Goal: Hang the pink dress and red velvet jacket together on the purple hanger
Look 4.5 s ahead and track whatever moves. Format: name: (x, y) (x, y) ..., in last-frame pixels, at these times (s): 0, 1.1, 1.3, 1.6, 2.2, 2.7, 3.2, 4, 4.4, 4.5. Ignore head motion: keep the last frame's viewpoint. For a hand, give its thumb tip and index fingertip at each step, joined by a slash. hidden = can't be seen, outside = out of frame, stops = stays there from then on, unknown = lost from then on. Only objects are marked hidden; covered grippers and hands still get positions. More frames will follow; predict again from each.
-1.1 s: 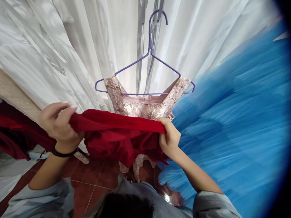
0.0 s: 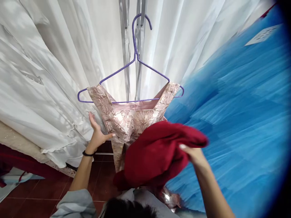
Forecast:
red velvet jacket: (157, 154) (125, 113) (119, 105) (116, 102) (82, 103) (119, 115) (123, 113) (129, 108) (139, 108) (143, 106)
pink brocade dress: (130, 124) (128, 142) (130, 138) (136, 162) stops
left hand: (118, 133)/(108, 117) (102, 146)/(108, 136) (92, 111)/(95, 111) (96, 98)/(99, 96) (71, 83)/(69, 88) (116, 98)/(115, 102) (108, 91)/(102, 91) (99, 90)/(99, 89) (117, 96)/(113, 81) (132, 105)/(135, 103)

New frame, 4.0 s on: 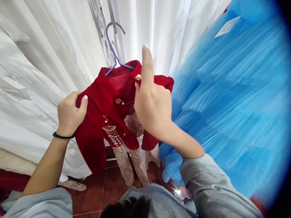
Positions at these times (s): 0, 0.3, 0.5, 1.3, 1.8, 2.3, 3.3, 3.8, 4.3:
red velvet jacket: (118, 109) (129, 108) (132, 105) (132, 114) (128, 112) (128, 111) (125, 119) (127, 112) (129, 112)
left hand: (87, 97)/(88, 96) (104, 100)/(99, 86) (121, 106)/(124, 104) (135, 98)/(132, 93) (126, 102)/(124, 106) (120, 100)/(119, 102) (122, 89)/(120, 89) (90, 105)/(75, 92) (92, 107)/(68, 98)
right hand: (139, 85)/(138, 62) (135, 118)/(138, 100) (146, 123)/(147, 118) (107, 131)/(111, 111) (155, 133)/(154, 135) (149, 138)/(152, 142) (116, 103)/(115, 102) unknown

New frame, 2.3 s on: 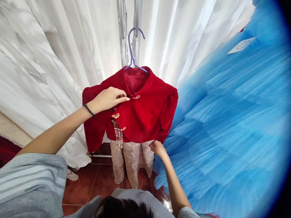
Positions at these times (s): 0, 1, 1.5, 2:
red velvet jacket: (133, 110) (129, 116) (132, 110) (134, 110)
left hand: (128, 97)/(126, 99) (132, 88)/(130, 88) (100, 98)/(89, 84) (101, 100)/(82, 87)
right hand: (148, 141)/(150, 145) (123, 100)/(122, 99) unknown

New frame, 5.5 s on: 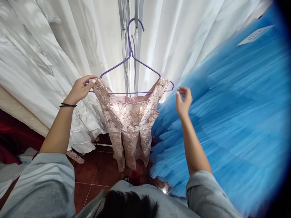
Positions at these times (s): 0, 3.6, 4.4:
pink brocade dress: (130, 124) (115, 132) (133, 118)
left hand: (95, 80)/(96, 78) (83, 95)/(80, 91) (98, 87)/(93, 86)

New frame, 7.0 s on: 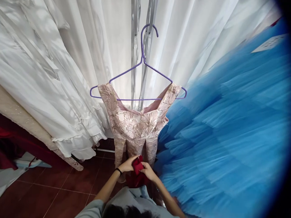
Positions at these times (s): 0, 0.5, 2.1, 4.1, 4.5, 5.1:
red velvet jacket: (137, 170) (153, 154) (73, 137) (117, 107) (118, 106) (138, 101)
pink brocade dress: (136, 128) (136, 128) (137, 130) (147, 130) stops
left hand: (138, 171)/(141, 158) (137, 155)/(137, 148) (77, 78)/(66, 85) (112, 71)/(101, 79) (113, 72)/(105, 83) (117, 78)/(113, 85)
right hand: (140, 167)/(139, 167) (170, 133)/(165, 128) (171, 89)/(166, 89) unknown

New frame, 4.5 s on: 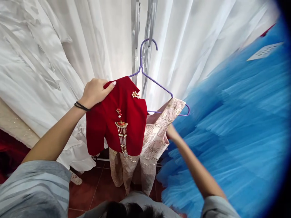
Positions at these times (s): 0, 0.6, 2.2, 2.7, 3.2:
red velvet jacket: (119, 116) (141, 112) (145, 116) (142, 116) (139, 117)
left hand: (114, 83)/(106, 93) (118, 88)/(114, 95) (159, 113)/(152, 99) (142, 99)/(143, 104) (136, 114)/(134, 104)
right hand: (164, 110)/(162, 116) (214, 82)/(214, 59) (167, 143)/(160, 147) (166, 151)/(164, 156) (156, 151)/(157, 156)

